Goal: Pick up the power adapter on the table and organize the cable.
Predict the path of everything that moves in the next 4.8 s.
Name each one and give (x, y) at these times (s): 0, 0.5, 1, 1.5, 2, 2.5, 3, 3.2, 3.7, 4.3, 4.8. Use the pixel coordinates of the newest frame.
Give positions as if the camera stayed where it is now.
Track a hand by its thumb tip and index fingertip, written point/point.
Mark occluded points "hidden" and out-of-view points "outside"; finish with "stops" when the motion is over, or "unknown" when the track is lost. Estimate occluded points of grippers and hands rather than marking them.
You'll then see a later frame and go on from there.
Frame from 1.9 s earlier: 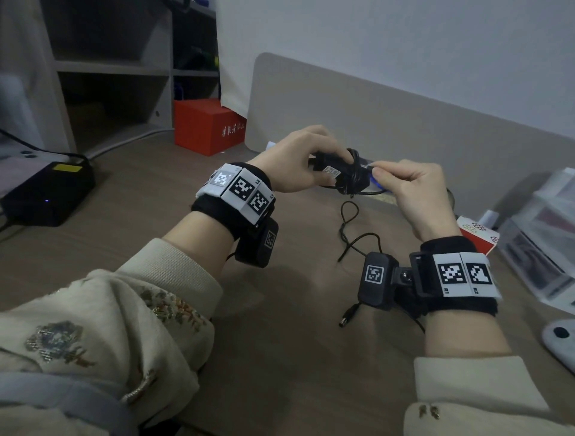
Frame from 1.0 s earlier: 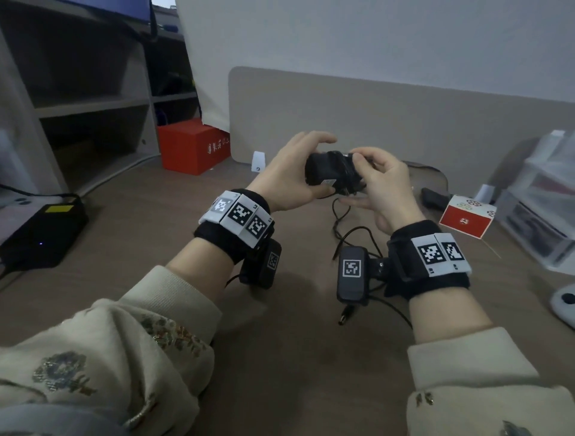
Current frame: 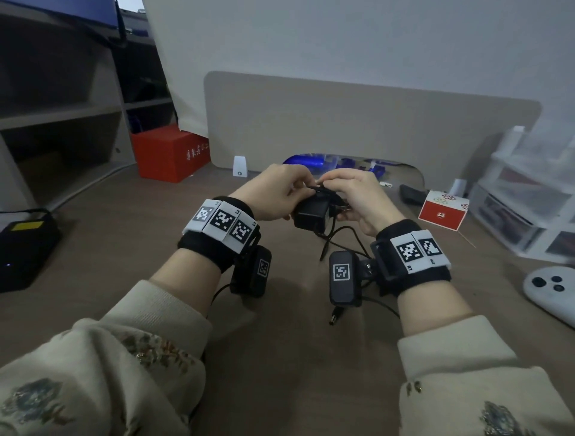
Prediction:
black power adapter with cable: (316, 209) (311, 215) (313, 210) (316, 206) (318, 204) (315, 197) (311, 198) (309, 196) (308, 196) (314, 175) (318, 161)
left hand: (312, 187)/(314, 188) (311, 191)/(306, 192) (310, 182)/(308, 185) (313, 178)/(310, 183) (313, 177)/(312, 179) (306, 172)/(305, 173) (302, 171)/(301, 172) (301, 170)/(300, 173) (300, 167)/(301, 170) (316, 156)/(318, 173) (314, 149)/(309, 154)
right hand: (324, 182)/(316, 182) (319, 187)/(309, 187) (322, 187)/(309, 185) (322, 178)/(310, 178) (325, 176)/(318, 182) (318, 160)/(322, 173) (313, 171)/(308, 173) (312, 170)/(307, 173) (311, 167)/(301, 173) (329, 151)/(322, 152) (341, 137)/(335, 125)

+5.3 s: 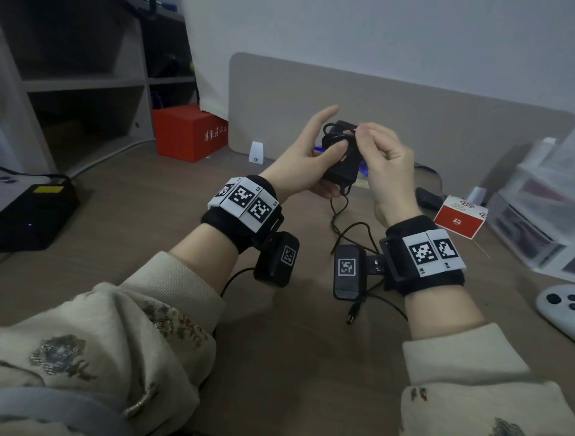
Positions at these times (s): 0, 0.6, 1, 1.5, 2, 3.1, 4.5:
black power adapter with cable: (343, 153) (339, 134) (338, 130) (323, 125) (320, 124) (377, 156) (369, 144)
left hand: (345, 145)/(337, 111) (331, 134)/(331, 103) (332, 135)/(331, 101) (313, 130)/(313, 99) (322, 127)/(320, 104) (358, 139)/(368, 130) (348, 128)/(359, 104)
right hand: (355, 130)/(347, 129) (331, 130)/(347, 165) (343, 134)/(342, 152) (322, 156)/(329, 174) (319, 144)/(322, 176) (417, 130)/(396, 137) (383, 127)/(365, 125)

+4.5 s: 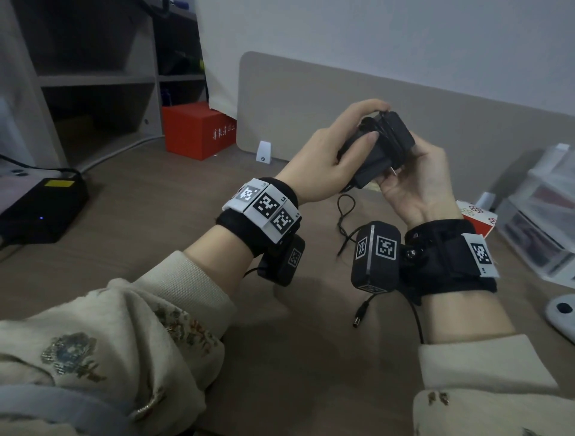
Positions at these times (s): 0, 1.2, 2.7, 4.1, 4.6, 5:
black power adapter with cable: (381, 147) (369, 148) (345, 150) (325, 161) (200, 135) outside
left hand: (361, 130)/(372, 106) (349, 111)/(366, 105) (335, 118)/(328, 140) (315, 128)/(317, 153) (177, 91)/(201, 126) outside
right hand: (395, 129)/(377, 127) (367, 134)/(348, 136) (356, 125)/(341, 142) (342, 132)/(342, 137) (203, 112)/(190, 116) outside

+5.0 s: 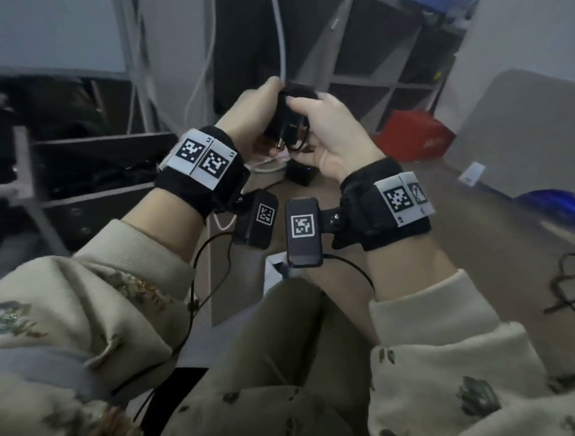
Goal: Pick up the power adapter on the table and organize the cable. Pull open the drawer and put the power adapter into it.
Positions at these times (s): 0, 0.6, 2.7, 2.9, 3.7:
black power adapter with cable: (293, 117) (147, 120) (124, 156) (106, 163) (100, 170)
left hand: (282, 86)/(296, 110) (136, 106)/(159, 118) unknown
right hand: (288, 102)/(290, 98) (134, 110)/(148, 105) (110, 149)/(122, 148) (96, 158)/(103, 156) (97, 171)/(105, 175)

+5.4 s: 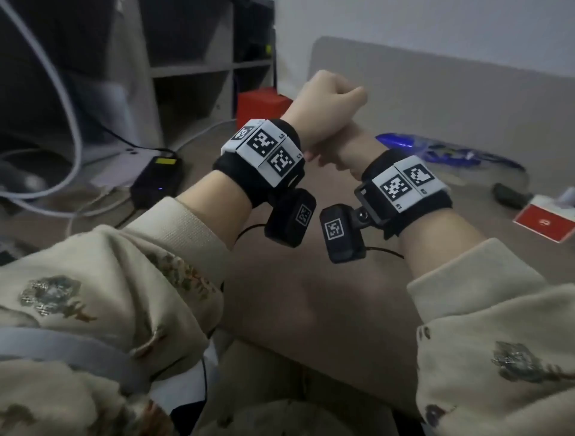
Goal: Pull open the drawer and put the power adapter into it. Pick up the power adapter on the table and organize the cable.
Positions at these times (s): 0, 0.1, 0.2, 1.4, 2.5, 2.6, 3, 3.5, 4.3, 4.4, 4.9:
black power adapter with cable: hidden (436, 290) (436, 290) (469, 178) (419, 123) (416, 118) (403, 102) (369, 84) (344, 109) (356, 108) (422, 115)
left hand: (358, 99)/(338, 102) (395, 110)/(378, 115) (430, 125)/(413, 130) (499, 145)/(483, 168) (412, 121)/(422, 135) (408, 115)/(415, 125) (393, 101)/(398, 109) (361, 80)/(360, 95) (340, 105)/(334, 115) (350, 104)/(347, 116) (411, 112)/(411, 127)

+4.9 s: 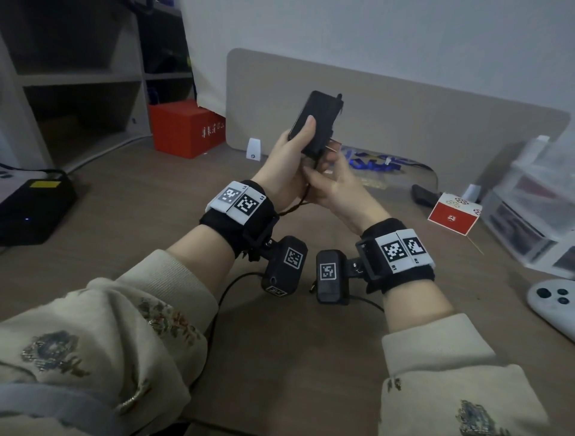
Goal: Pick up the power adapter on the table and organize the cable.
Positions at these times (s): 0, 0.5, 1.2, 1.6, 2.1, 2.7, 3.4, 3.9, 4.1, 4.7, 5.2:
black power adapter with cable: (316, 123) (303, 126) (312, 145) (302, 178) (321, 190) (340, 165) (308, 137) (317, 146) (330, 142) (295, 129) (298, 148)
left hand: (313, 121)/(321, 136) (304, 127)/(302, 135) (315, 150)/(305, 147) (313, 175)/(304, 172) (329, 192)/(322, 191) (338, 149)/(334, 170) (303, 123)/(308, 133) (313, 132)/(318, 147) (326, 130)/(332, 147) (300, 116)/(298, 133) (311, 146)/(291, 146)
right hand: (303, 167)/(310, 152) (325, 162)/(318, 173) (315, 171)/(312, 179) (316, 186)/(315, 177) (325, 170)/(324, 167) (334, 162)/(325, 157) (333, 167)/(325, 184) (334, 163)/(334, 143) (331, 162)/(321, 161) (308, 174)/(309, 193) (309, 165)/(314, 168)

